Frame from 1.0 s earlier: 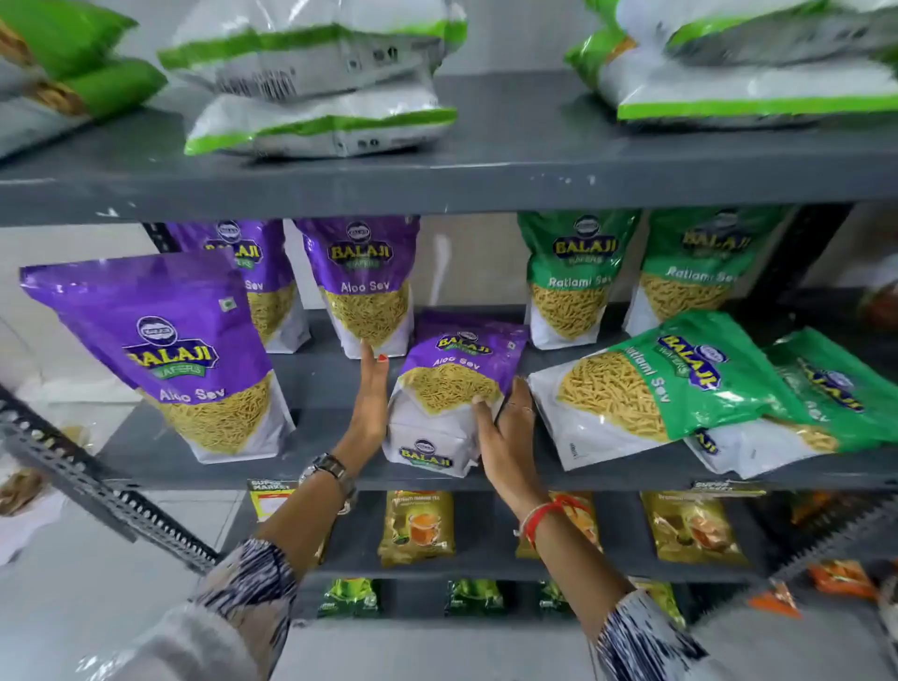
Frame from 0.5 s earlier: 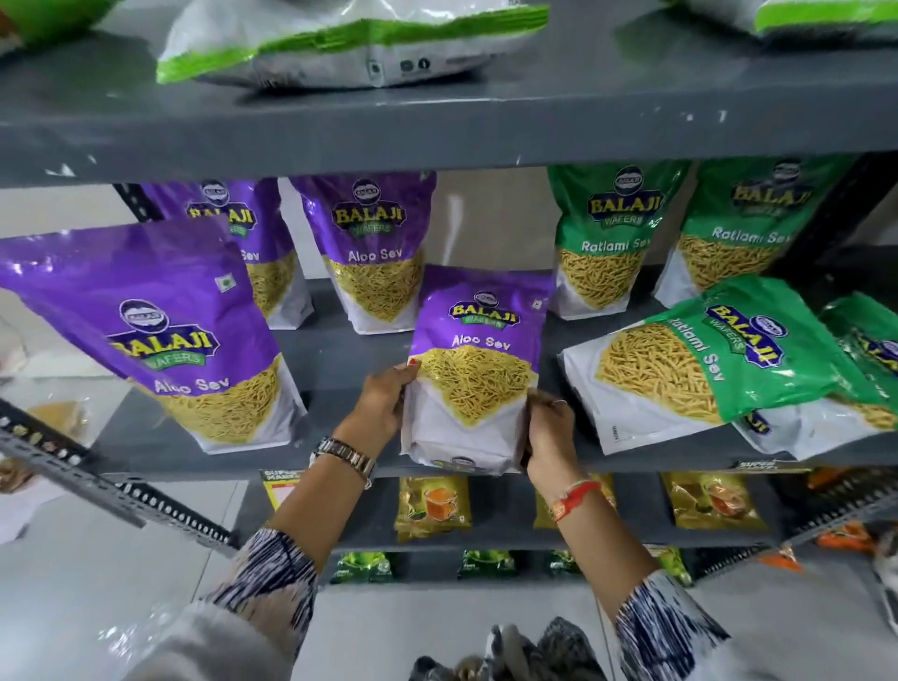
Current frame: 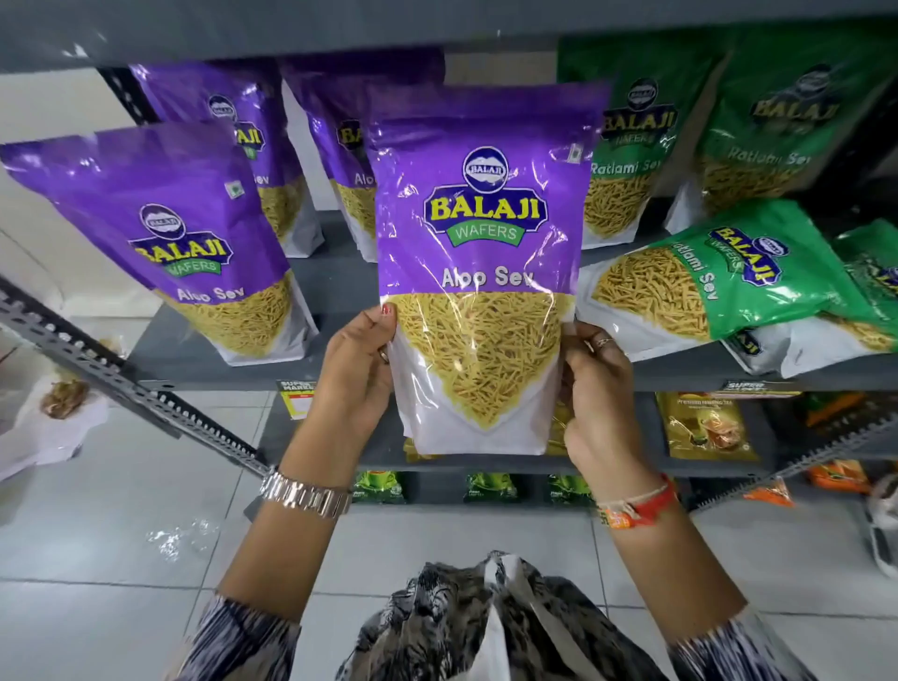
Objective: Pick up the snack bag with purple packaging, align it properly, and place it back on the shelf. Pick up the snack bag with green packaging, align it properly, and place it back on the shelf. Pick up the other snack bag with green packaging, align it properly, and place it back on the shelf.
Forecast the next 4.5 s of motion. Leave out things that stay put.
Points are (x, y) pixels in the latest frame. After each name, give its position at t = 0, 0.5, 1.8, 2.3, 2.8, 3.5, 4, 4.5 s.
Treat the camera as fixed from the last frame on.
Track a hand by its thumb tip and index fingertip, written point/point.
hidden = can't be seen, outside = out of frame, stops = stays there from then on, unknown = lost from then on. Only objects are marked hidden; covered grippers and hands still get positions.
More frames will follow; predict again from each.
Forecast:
purple Balaji Aloo Sev bag: (481, 274) (418, 260) (635, 243) stops
green Balaji Ratlami Sev bag: (716, 285) (716, 285) (693, 283) (695, 285) (712, 261) (637, 231) stops
left hand: (398, 309)/(410, 309) (363, 306)/(366, 301) (637, 248)/(632, 245) (631, 266)/(642, 272) (598, 281)/(600, 295) (563, 259)/(573, 260) (551, 251)/(533, 241) (791, 238)/(788, 236)
right hand: (559, 339)/(554, 331) (499, 312)/(499, 303) (676, 339)/(685, 343) (715, 345)/(713, 351) (780, 319)/(773, 304) (700, 267)/(680, 264) (730, 270)/(734, 251) (866, 342)/(869, 349)

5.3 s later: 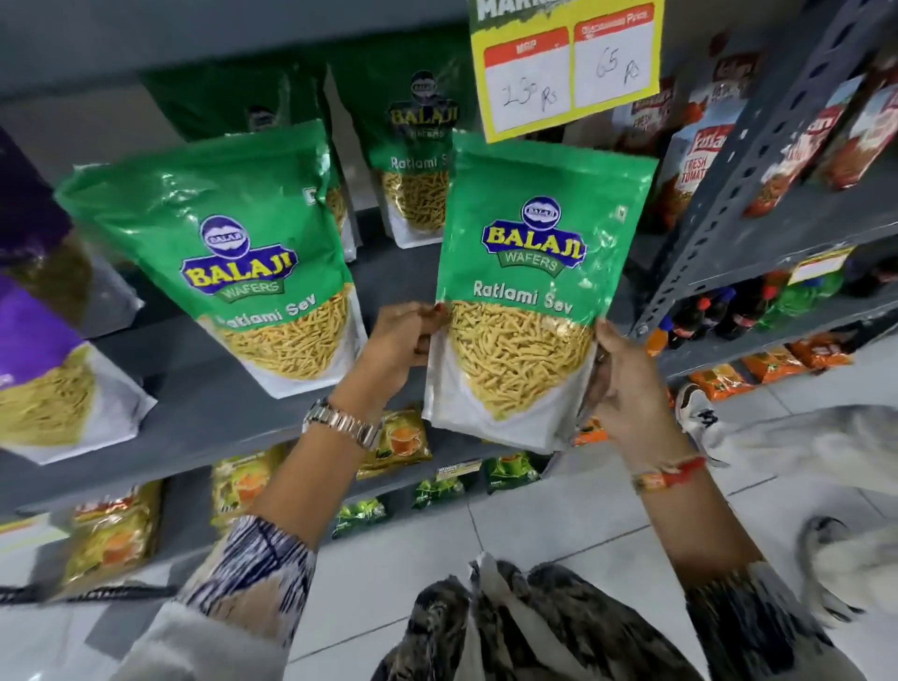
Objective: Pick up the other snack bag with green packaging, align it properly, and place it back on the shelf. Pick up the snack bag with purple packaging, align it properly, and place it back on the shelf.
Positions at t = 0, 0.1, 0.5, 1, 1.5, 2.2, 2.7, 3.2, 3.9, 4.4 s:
purple Balaji Aloo Sev bag: (42, 372) (42, 372) (42, 372) (42, 372) (42, 372) (42, 372) (42, 372) (42, 372) (42, 372) outside
green Balaji Ratlami Sev bag: (246, 274) (246, 274) (246, 274) (246, 274) (246, 274) (246, 274) (260, 277) (284, 271) (304, 267) (304, 267)
green Balaji Ratlami Sev bag: (526, 292) (518, 293) (486, 275) (465, 236) (464, 236) (475, 249) stops
left hand: (442, 315)/(447, 317) (426, 335)/(430, 335) (394, 338)/(397, 334) (397, 284)/(408, 269) (404, 274)/(416, 261) (229, 371)/(241, 360) (219, 321)/(238, 317) (224, 336)/(230, 330) outside outside
right hand: (590, 319)/(572, 325) (593, 323)/(573, 318) (567, 313)/(542, 304) (533, 241)/(512, 233) (534, 241)/(504, 239) (426, 345)/(425, 335) (334, 312)/(343, 303) (362, 309)/(375, 300) (89, 381)/(127, 352) (54, 386)/(68, 370)

